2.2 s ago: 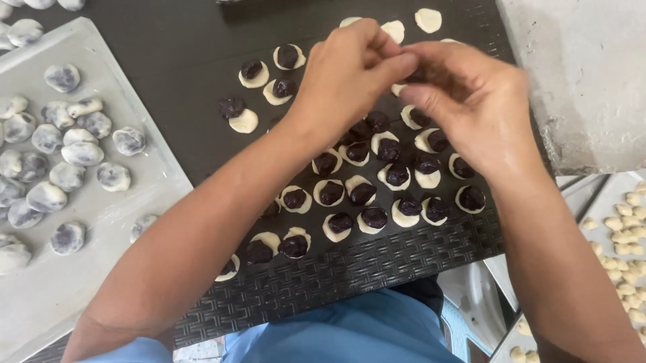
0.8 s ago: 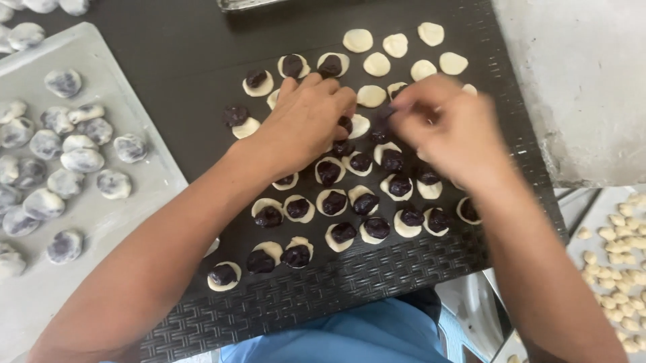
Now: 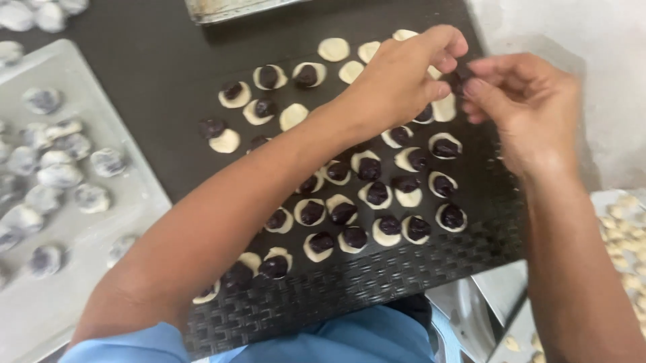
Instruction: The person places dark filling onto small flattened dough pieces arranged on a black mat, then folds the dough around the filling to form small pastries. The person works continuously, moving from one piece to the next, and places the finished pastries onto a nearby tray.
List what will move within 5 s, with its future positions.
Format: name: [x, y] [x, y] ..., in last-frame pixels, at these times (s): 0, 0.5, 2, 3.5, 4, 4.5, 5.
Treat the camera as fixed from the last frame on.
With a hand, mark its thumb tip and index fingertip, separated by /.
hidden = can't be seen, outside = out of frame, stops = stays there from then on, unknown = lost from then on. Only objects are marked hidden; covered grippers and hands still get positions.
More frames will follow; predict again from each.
left hand: [439, 88]/[455, 61] [312, 155]/[308, 156] [217, 136]/[220, 113] outside unknown
right hand: [467, 85]/[475, 72] [390, 135]/[390, 130] [353, 98]/[356, 91] [514, 180]/[518, 169] [511, 190]/[514, 177] [513, 182]/[516, 168] [513, 181]/[519, 169]

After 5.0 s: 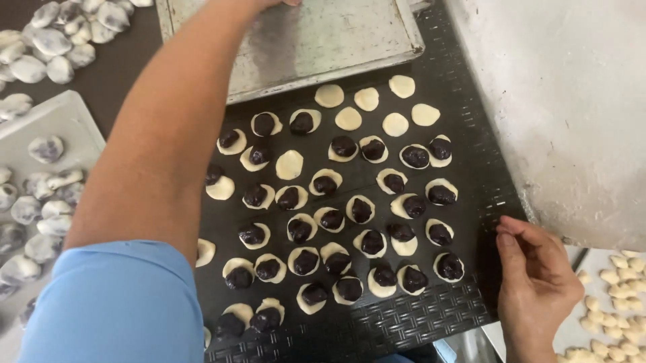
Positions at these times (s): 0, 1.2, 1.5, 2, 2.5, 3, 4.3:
dark filling ball: hidden [410, 99] [367, 96] stops
dark filling ball: hidden [365, 121] [342, 102] [314, 96] [312, 86] hidden [351, 118]
left hand: [297, 22]/[284, 7] [353, 117]/[360, 102] [338, 90]/[348, 85] [306, 77]/[318, 75] [303, 68]/[311, 63] [361, 50]/[353, 70] [64, 349]/[77, 325]
right hand: [504, 233]/[509, 221] [395, 113]/[397, 92] [356, 104]/[360, 87] [361, 81]/[365, 84] [330, 95]/[332, 89] [366, 84]/[368, 66] [368, 172]/[357, 165]

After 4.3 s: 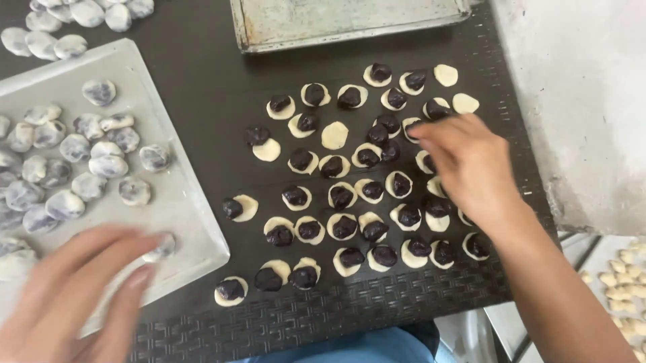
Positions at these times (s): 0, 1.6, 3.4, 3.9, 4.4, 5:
dark filling ball: hidden hidden hidden outside [498, 42] [482, 83]
right hand: [420, 142]/[411, 135] [449, 68]/[455, 61] outside outside [483, 53]/[487, 39] [384, 102]/[374, 90]

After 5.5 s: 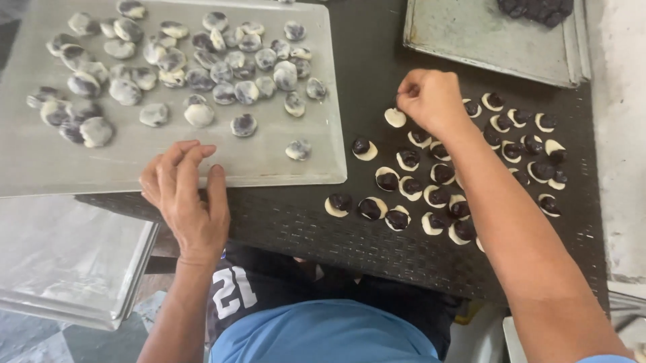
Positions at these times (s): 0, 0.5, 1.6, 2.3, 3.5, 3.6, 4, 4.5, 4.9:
pale dough disc: [544, 123] [544, 123] [544, 123] [547, 125] [593, 111] [621, 123] outside [627, 259] [604, 289]
dark filling ball: [402, 102] [394, 115] stops
dark filling ball: [547, 121] [547, 121] [547, 121] [546, 124] [588, 115] [620, 126] outside hidden hidden
left hand: [216, 164]/[212, 150] [212, 165]/[216, 154] [540, 144]/[559, 137] [540, 127]/[554, 107] [581, 137]/[560, 122] [613, 141]/[590, 117] outside/[633, 206] [571, 296]/[633, 272] [572, 287]/[575, 280]
right hand: [400, 100]/[399, 95] [394, 121]/[392, 101] [592, 146]/[584, 135] [559, 109]/[558, 113] [589, 123]/[604, 108] [590, 139]/[634, 116] outside [582, 288]/[594, 293] [585, 290]/[596, 294]

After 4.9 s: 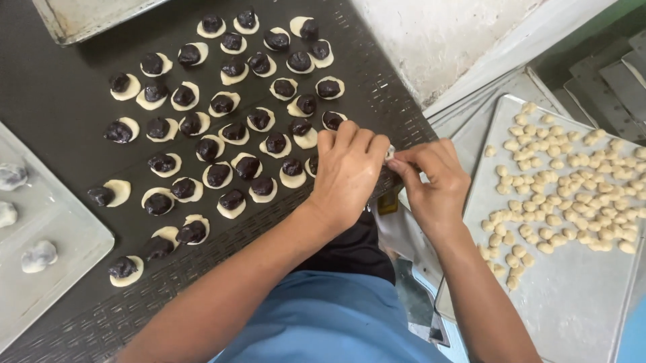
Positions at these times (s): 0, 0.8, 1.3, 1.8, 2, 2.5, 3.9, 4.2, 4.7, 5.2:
pale dough disc: [389, 152] [373, 156] [356, 105] outside stops
pale dough disc: [246, 22] [246, 22] [246, 22] [249, 22] [250, 21] [253, 21] hidden hidden [391, 161] hidden
left hand: [383, 160]/[376, 155] [303, 141]/[304, 97] [201, 63]/[206, 39] [259, 28]/[247, 25] [257, 34]/[241, 10] [234, 22]/outside [405, 161]/[410, 134] [388, 167]/[410, 136] [393, 169]/[390, 166] [316, 158]/[319, 127]
right hand: [386, 159]/[394, 157] [348, 116]/[352, 65] [352, 92]/[344, 86] [255, 7]/[251, 4] [253, 10]/[252, 11] [252, 32]/[247, 16] [393, 170]/[409, 152] [391, 166]/[403, 167] [389, 166]/[396, 159] [353, 131]/[353, 82]

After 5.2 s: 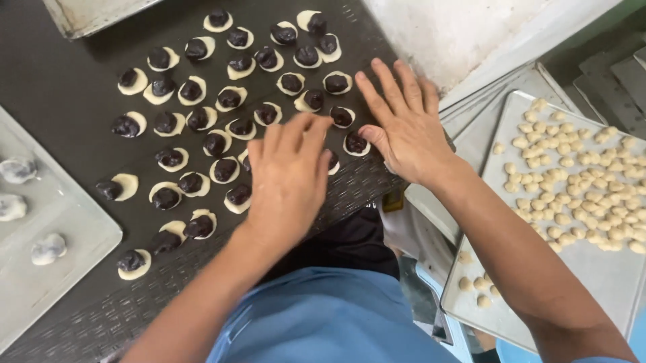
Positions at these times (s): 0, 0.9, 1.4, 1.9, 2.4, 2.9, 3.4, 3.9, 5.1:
pale dough disc: [308, 20] [308, 20] [312, 20] [316, 20] [313, 3] [362, 74] [420, 156] hidden [395, 155]
dark filling ball: [317, 23] [317, 23] [314, 21] [311, 18] [310, 1] hidden hidden hidden hidden
left hand: [324, 153]/[327, 122] [225, 29]/[233, 16] [307, 19]/[320, 5] [299, 9]/[303, 19] [317, 18]/[303, 13] [397, 31]/[407, 53] [421, 141]/[420, 151] [388, 161]/[406, 126] [394, 166]/[391, 165]
right hand: [360, 126]/[361, 77] outside outside [311, 5]/[309, 12] [308, 6]/outside [382, 47]/[392, 32] [429, 156]/[431, 147] [388, 161]/[398, 162] [390, 162]/[398, 157]

